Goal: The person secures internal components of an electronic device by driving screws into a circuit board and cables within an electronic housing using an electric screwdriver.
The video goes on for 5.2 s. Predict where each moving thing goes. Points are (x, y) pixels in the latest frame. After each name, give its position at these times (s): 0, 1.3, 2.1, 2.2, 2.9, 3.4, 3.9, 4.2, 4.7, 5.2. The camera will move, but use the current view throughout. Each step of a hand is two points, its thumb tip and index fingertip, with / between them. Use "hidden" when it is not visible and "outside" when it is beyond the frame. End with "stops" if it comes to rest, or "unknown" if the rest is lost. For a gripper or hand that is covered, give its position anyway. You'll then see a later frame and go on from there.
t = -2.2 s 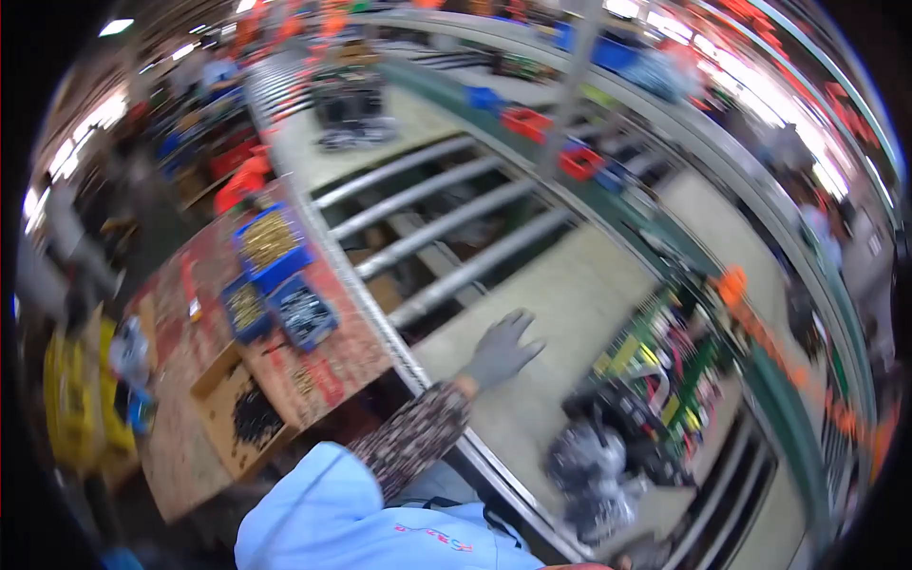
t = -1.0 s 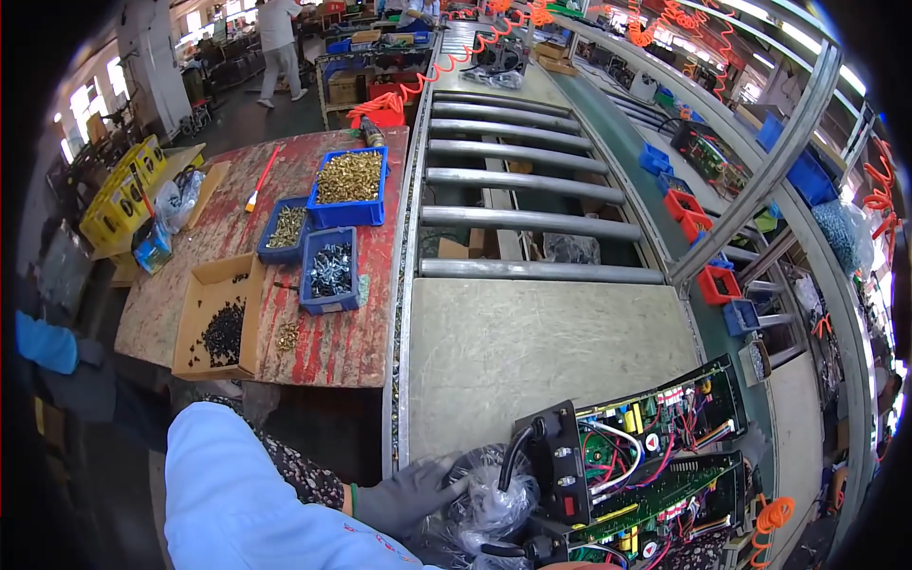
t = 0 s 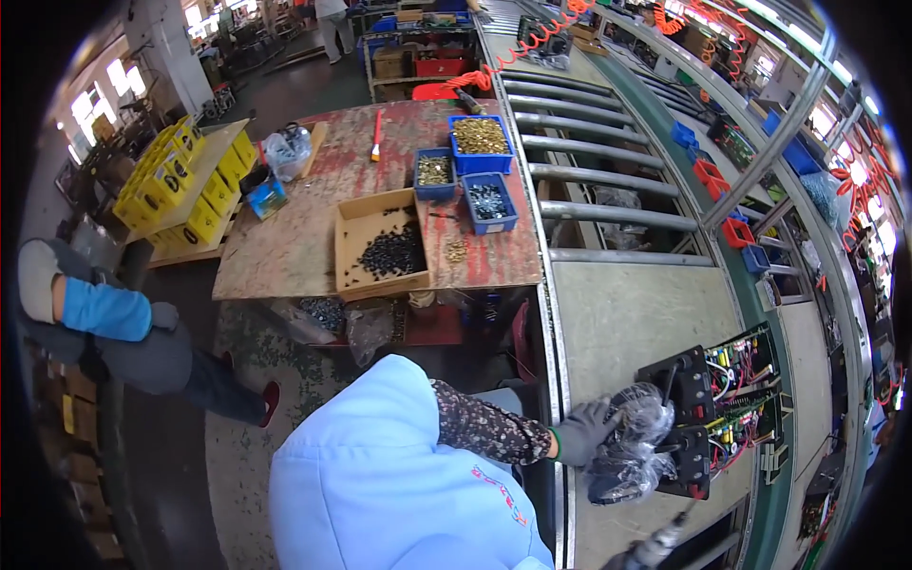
pneumatic screwdriver: (653, 549) (590, 564) outside outside (578, 567) outside outside (597, 544) stops
open electronic unit with black panel: (708, 373) (708, 373) (705, 449) (707, 450) (712, 482) stops
open electronic unit with black panel: (720, 439) (720, 439) (706, 513) (708, 512) (717, 531) stops
coiled power cord in plastic bag: (634, 418) (618, 494) (618, 494) (618, 494) (642, 484) (651, 476) (657, 438) (663, 436) (656, 446) (653, 455)
left hand: (589, 455)/(616, 409) outside/(542, 562) (636, 488)/(657, 426) (641, 488)/(664, 427) (641, 509)/(641, 487) (645, 488)/(652, 485) (649, 452)/(682, 444) (657, 476)/(687, 450) (649, 482)/(667, 472) (653, 477)/(669, 473)
right hand: (712, 480)/(718, 451) outside/(593, 545) outside outside/(689, 566) outside/(577, 550) outside outside/(576, 564) (600, 541)/(593, 534) (589, 550)/(586, 541) (595, 547)/(591, 536)

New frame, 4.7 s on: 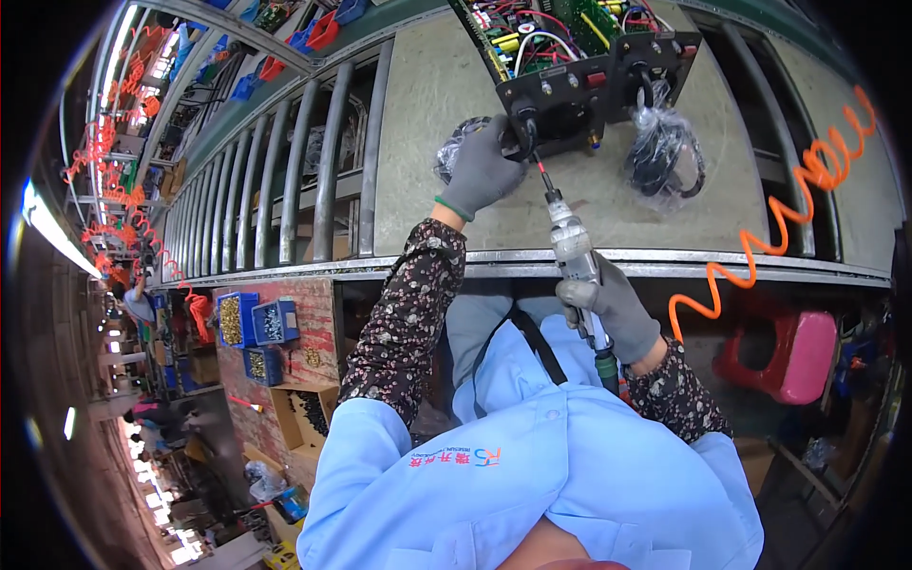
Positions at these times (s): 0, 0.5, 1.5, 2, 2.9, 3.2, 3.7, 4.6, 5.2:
pneumatic screwdriver: (579, 274) (572, 274) (564, 272) (555, 278) (600, 317) (591, 317) (572, 281) (560, 278) (552, 279)
left hand: (523, 157)/(516, 131) (515, 154)/(516, 128) (504, 155)/(500, 131) (501, 154)/(495, 126) (537, 174)/(554, 181) (524, 171)/(533, 168) (526, 168)/(531, 157) (523, 155)/(531, 155) (524, 159)/(531, 159)
right hand: (561, 288)/(564, 273) (551, 285)/(554, 270) (557, 261)/(539, 268) (545, 264)/(531, 274) (588, 328)/(587, 320) (571, 331)/(574, 314) (550, 282)/(557, 275) (560, 262)/(545, 266) (548, 264)/(539, 270)

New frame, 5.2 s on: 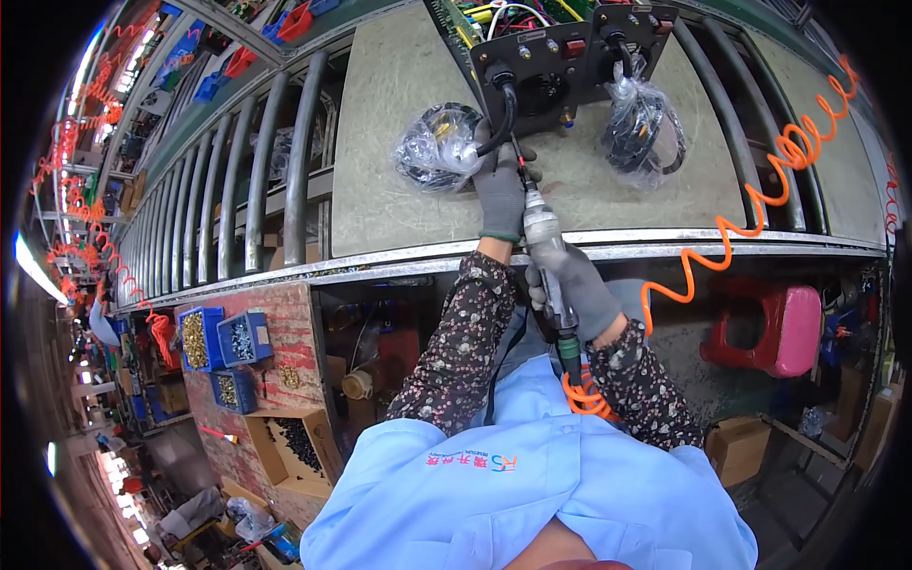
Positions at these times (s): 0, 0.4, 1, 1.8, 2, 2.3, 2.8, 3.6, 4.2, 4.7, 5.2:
pneumatic screwdriver: (549, 259) (548, 260) (574, 272) (610, 245) (610, 243) (620, 239) (609, 242) (648, 253) (677, 231) (674, 224) (648, 192)
coiled power cord in plastic bag: (643, 133) (643, 133) (643, 133) (643, 133) (643, 133) (643, 133) (643, 133) (643, 133) (619, 119) (585, 168) (572, 156)
left hand: (506, 143)/(513, 143) (505, 141)/(513, 141) (510, 138)/(526, 132) (567, 125)/(569, 126) (566, 127)/(567, 125) (568, 125)/(566, 121) (563, 125)/(562, 122) (555, 95)/(565, 101) (616, 137)/(601, 128) (563, 176)/(550, 159) (208, 446)/(204, 439)
right hand: (545, 243)/(533, 253) (548, 241)/(531, 253) (568, 268)/(556, 275) (595, 235)/(593, 236) (593, 234)/(592, 236) (621, 223)/(605, 235) (604, 225)/(593, 239) (653, 232)/(631, 241) (691, 221)/(662, 218) (673, 215)/(652, 208) (644, 167)/(622, 181)

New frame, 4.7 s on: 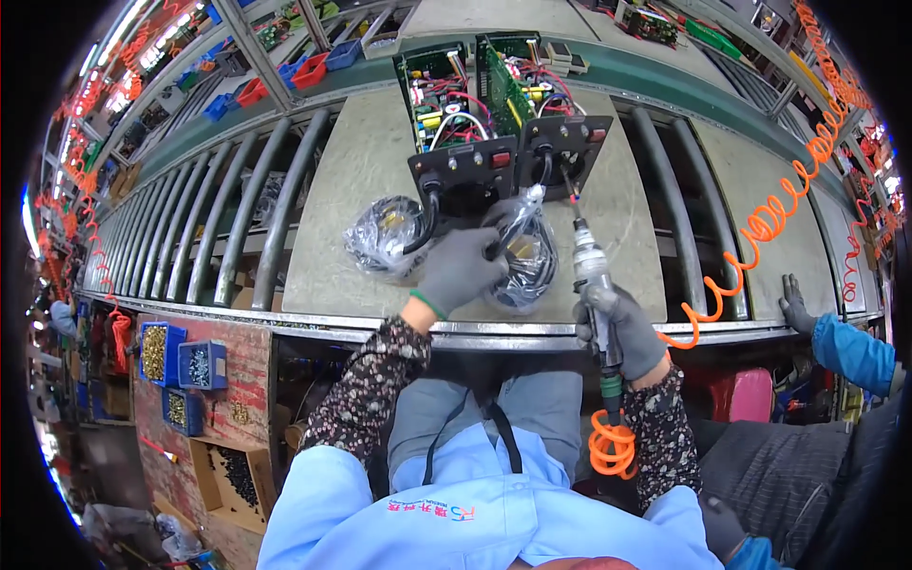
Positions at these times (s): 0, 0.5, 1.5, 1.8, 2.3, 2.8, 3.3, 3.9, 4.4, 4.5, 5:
pneumatic screwdriver: (597, 299) (578, 275) (523, 290) (521, 289) (529, 284) stops
coiled power cord in plastic bag: (522, 256) (512, 246) (478, 249) (478, 253) (494, 249) (502, 249) (505, 245) (503, 244) (502, 245) (490, 243) (492, 241)
left hand: (503, 263)/(494, 249) (156, 456)/(152, 449) (475, 247)/(452, 232) (477, 254)/(470, 245) (486, 258)/(479, 253) (496, 261)/(489, 256) (498, 260)/(491, 257) (500, 262)/(493, 257) (499, 262)/(490, 258) (491, 261)/(481, 258) (501, 262)/(489, 258)
right hand: (594, 291)/(579, 288) (574, 254)/(555, 268) (511, 281)/(504, 283) (506, 280)/(498, 284) (527, 272)/(515, 278) (536, 266)/(522, 280) (541, 264)/(520, 278) (541, 265)/(524, 277) (535, 271)/(522, 281) (522, 273)/(508, 280) (534, 270)/(516, 279)

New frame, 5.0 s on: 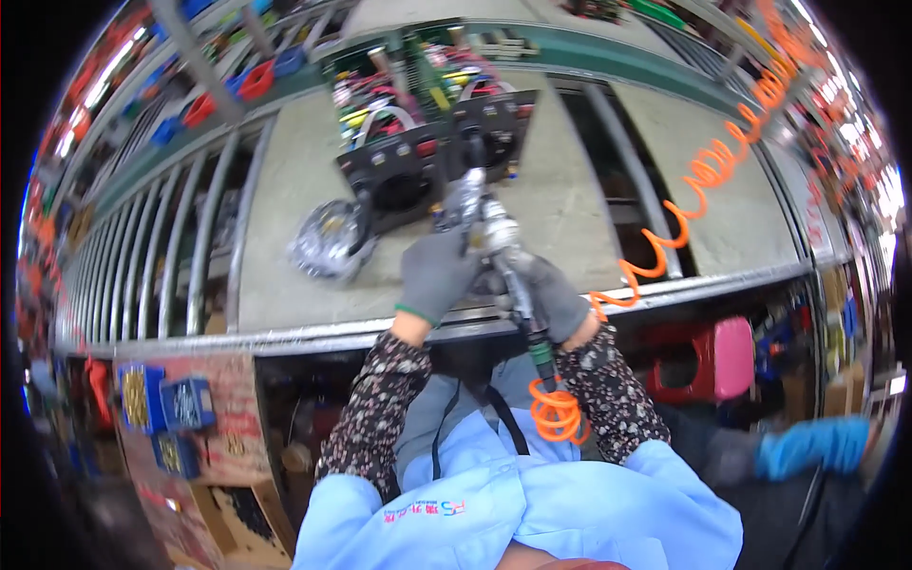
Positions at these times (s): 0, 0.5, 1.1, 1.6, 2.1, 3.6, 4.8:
pneumatic screwdriver: (512, 268) (512, 263) (512, 262) (520, 254) (515, 259) (493, 285) (488, 285)
coiled power cord in plastic bag: (463, 228) (471, 230) (475, 231) (476, 232) (466, 252) (435, 243) (435, 239)
left hand: (475, 248)/(462, 245) (473, 248)/(466, 244) (477, 247)/(468, 245) (476, 249)/(467, 246) (454, 254)/(442, 250) (398, 221)/(414, 216) (399, 229)/(416, 226)
right hand: (511, 254)/(494, 264) (519, 253)/(502, 265) (508, 256)/(498, 261) (532, 226)/(502, 253) (528, 230)/(509, 257) (470, 273)/(472, 281) (476, 270)/(471, 287)

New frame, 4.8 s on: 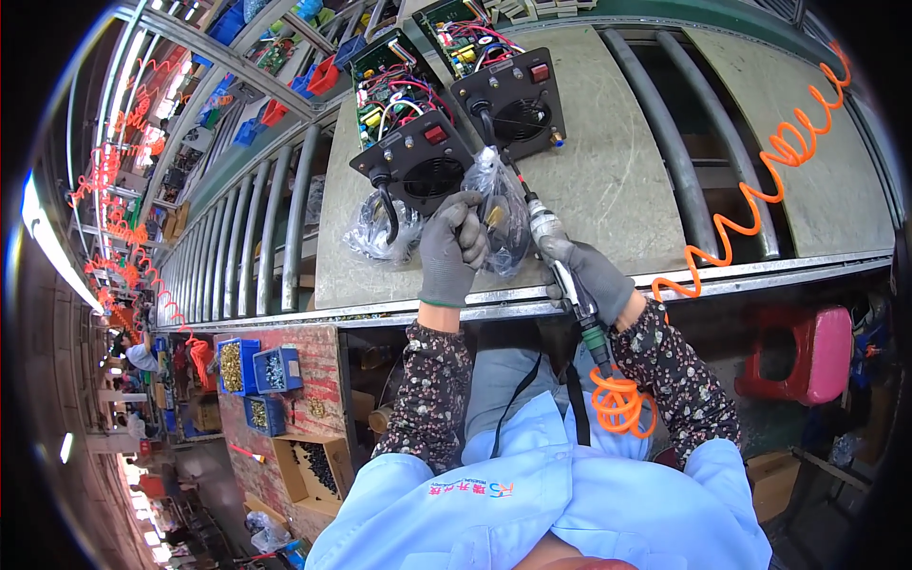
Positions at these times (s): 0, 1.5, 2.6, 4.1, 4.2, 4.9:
pneumatic screwdriver: (560, 261) hidden (607, 245) (612, 234) (611, 235) (584, 358)
coiled power cord in plastic bag: (497, 214) (504, 214) (502, 214) (506, 211) (506, 209) (492, 189)
left hand: (457, 206)/(476, 200) (457, 197)/(478, 199) (462, 202)/(482, 203) (468, 213)/(485, 210) (468, 212)/(485, 210) (492, 203)/(507, 212)

